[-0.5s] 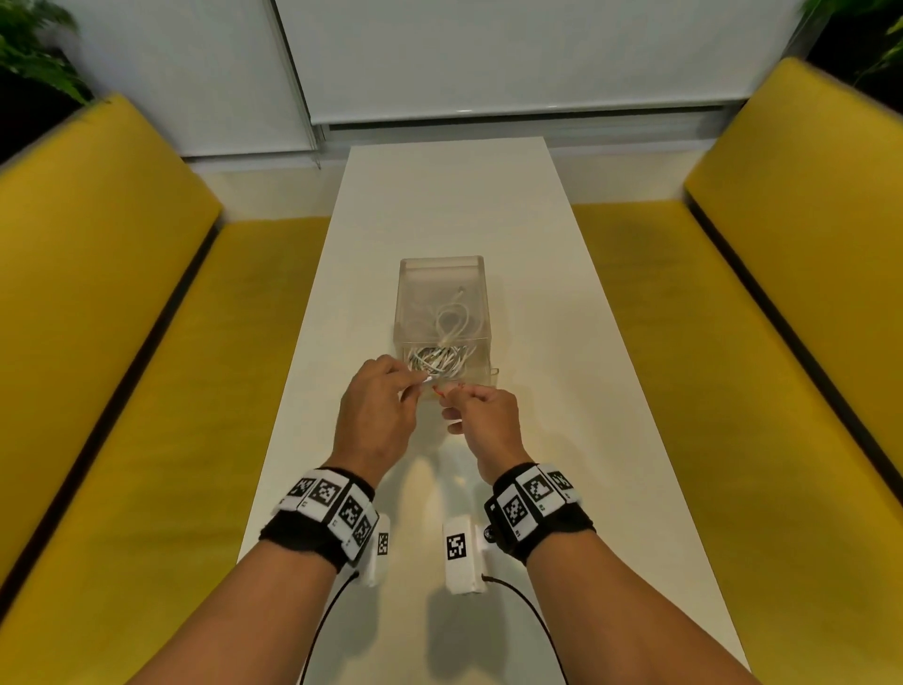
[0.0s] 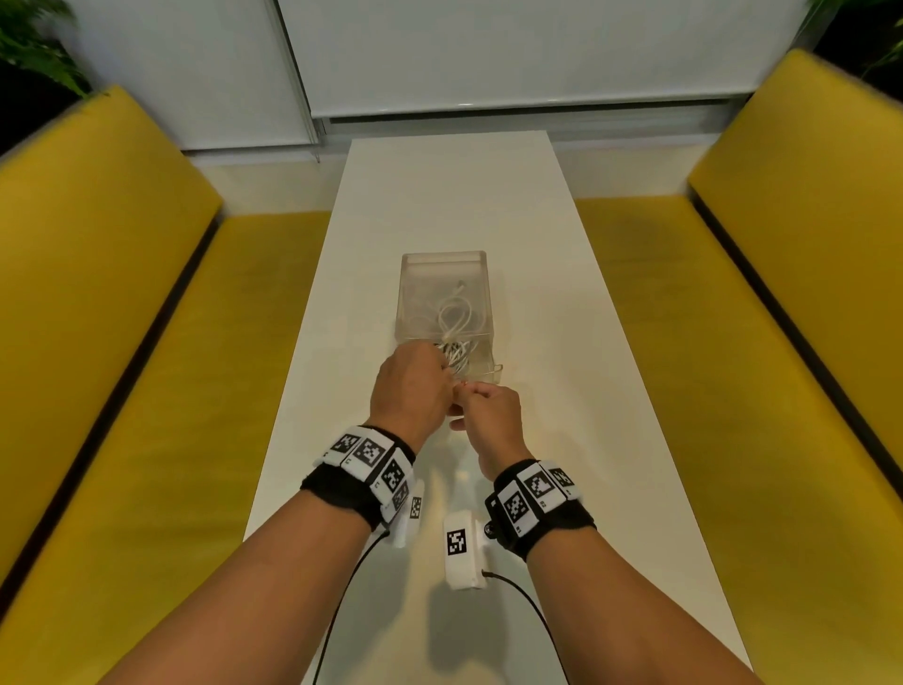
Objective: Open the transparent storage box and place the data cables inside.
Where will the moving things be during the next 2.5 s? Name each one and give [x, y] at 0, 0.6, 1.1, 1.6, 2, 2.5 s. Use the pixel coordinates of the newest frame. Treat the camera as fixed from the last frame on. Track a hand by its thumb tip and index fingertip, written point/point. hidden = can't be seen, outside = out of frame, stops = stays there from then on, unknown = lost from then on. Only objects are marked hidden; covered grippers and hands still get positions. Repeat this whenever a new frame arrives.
left hand: [440, 370]/[443, 388] [437, 360]/[444, 376] [446, 396]/[439, 348] [452, 394]/[445, 377] [448, 385]/[450, 372] [438, 389]/[450, 365]
right hand: [453, 388]/[443, 401] [451, 383]/[441, 390] [447, 373]/[439, 376] stops

